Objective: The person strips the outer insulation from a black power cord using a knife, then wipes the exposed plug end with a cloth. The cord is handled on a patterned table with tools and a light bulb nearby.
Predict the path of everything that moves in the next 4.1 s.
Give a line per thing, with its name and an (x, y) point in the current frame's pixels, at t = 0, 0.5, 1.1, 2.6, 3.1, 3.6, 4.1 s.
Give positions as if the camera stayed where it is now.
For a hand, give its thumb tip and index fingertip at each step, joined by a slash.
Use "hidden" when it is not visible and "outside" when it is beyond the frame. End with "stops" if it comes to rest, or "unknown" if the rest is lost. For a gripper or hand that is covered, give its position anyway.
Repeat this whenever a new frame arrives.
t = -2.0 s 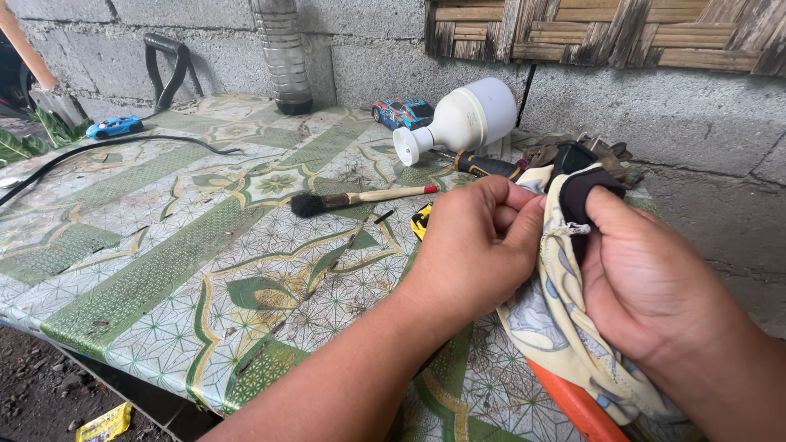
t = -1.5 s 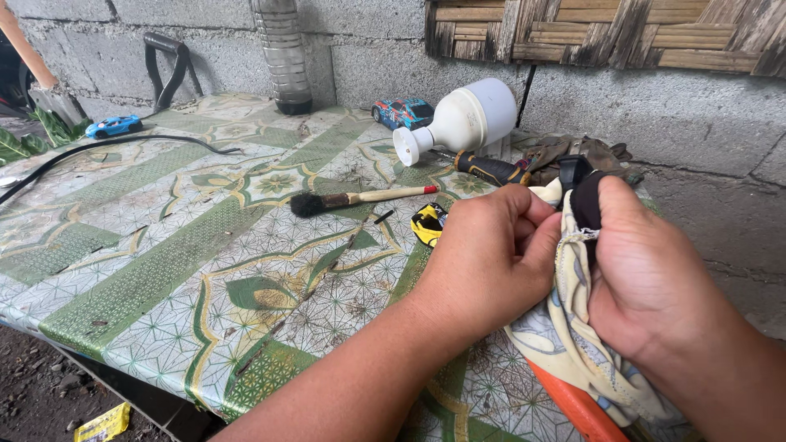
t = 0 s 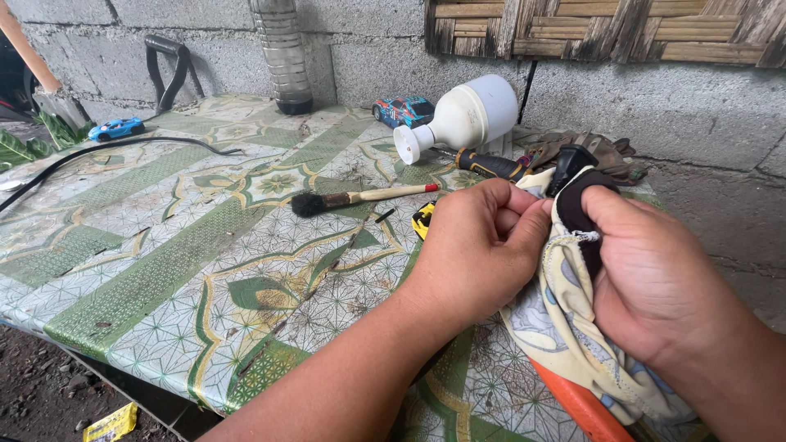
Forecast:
black power cord with plug: (570, 163) (569, 161) (562, 166) (566, 170) (559, 177) (560, 178) (575, 178)
pale yellow patterned cloth with dark trim: (570, 307) (568, 301) (566, 304) (579, 305) (574, 303) (579, 301) (582, 297)
left hand: (551, 211)/(543, 222) (545, 211)/(542, 221) (545, 210)/(541, 222) (548, 214)/(557, 247) (544, 216)/(544, 246) (553, 212)/(544, 256) (563, 220)/(563, 242)
right hand: (574, 193)/(544, 192) (579, 194)/(545, 201) (584, 200)/(561, 199) (569, 221)/(547, 216) (579, 216)/(555, 208) (581, 196)/(552, 202) (590, 192)/(558, 192)

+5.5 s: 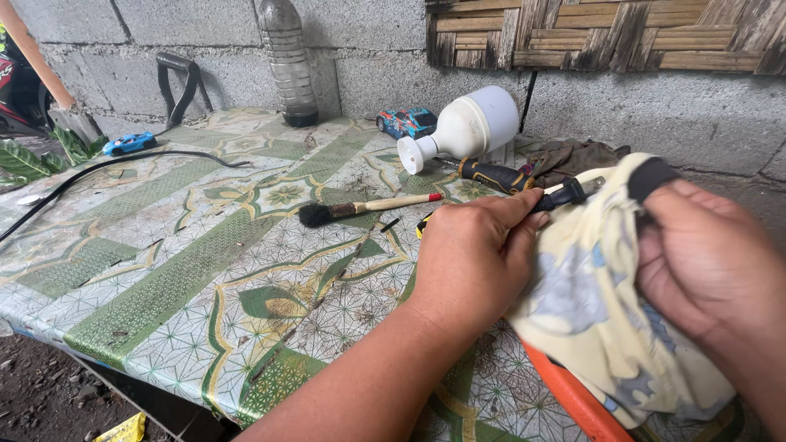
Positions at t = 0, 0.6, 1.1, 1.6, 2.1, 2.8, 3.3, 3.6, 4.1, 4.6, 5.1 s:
black power cord with plug: (560, 196) (562, 212) (566, 218) (547, 200) (554, 203) (551, 209) (548, 204) (558, 205) (564, 206) (546, 203) (560, 198)
pale yellow patterned cloth with dark trim: (592, 295) (596, 305) (597, 306) (584, 299) (580, 304) (585, 307) (585, 310) (589, 303) (597, 302) (593, 301) (593, 293)
left hand: (539, 222)/(539, 196) (539, 234)/(539, 209) (545, 235)/(542, 212) (532, 221)/(525, 199) (537, 224)/(535, 204) (534, 233)/(536, 207) (530, 223)/(526, 201) (537, 227)/(535, 203) (542, 226)/(541, 204) (527, 223)/(525, 198) (536, 220)/(534, 197)
right hand: (639, 174)/(614, 175) (610, 214)/(590, 196) (624, 200)/(598, 198) (615, 200)/(583, 193) (608, 206)/(590, 205) (610, 222)/(588, 195) (595, 218)/(570, 205) (600, 207)/(577, 201) (611, 200)/(590, 195) (601, 204)/(577, 186) (601, 217)/(576, 189)

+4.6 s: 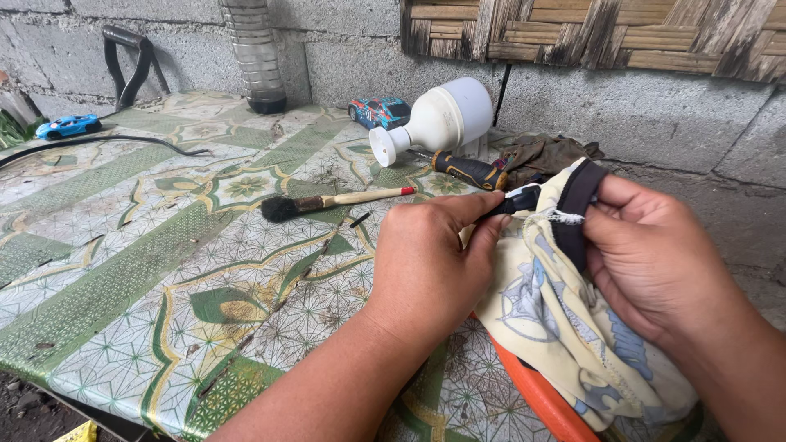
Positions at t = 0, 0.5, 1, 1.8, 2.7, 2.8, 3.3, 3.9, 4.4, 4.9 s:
black power cord with plug: (521, 200) (536, 195) (541, 198) (527, 197) (508, 208) (506, 220) (482, 231) (571, 174) (644, 149) (625, 165)
pale yellow patterned cloth with dark trim: (565, 301) (565, 292) (562, 294) (562, 298) (548, 305) (553, 306) (550, 310) (544, 307) (543, 302) (545, 309)
left hand: (501, 222)/(499, 195) (511, 219)/(508, 194) (517, 225)/(514, 200) (508, 218)/(503, 194) (512, 226)/(510, 207) (515, 235)/(515, 209) (508, 221)/(501, 216) (515, 251)/(508, 244) (508, 237)/(497, 264) (507, 253)/(472, 278)
right hand: (574, 202)/(551, 183) (573, 215)/(550, 186) (570, 192)/(550, 188) (581, 209)/(563, 183) (547, 223)/(523, 195) (553, 232)/(532, 191) (542, 214)/(523, 197) (538, 223)/(521, 207) (540, 224)/(524, 203) (540, 227)/(523, 218)

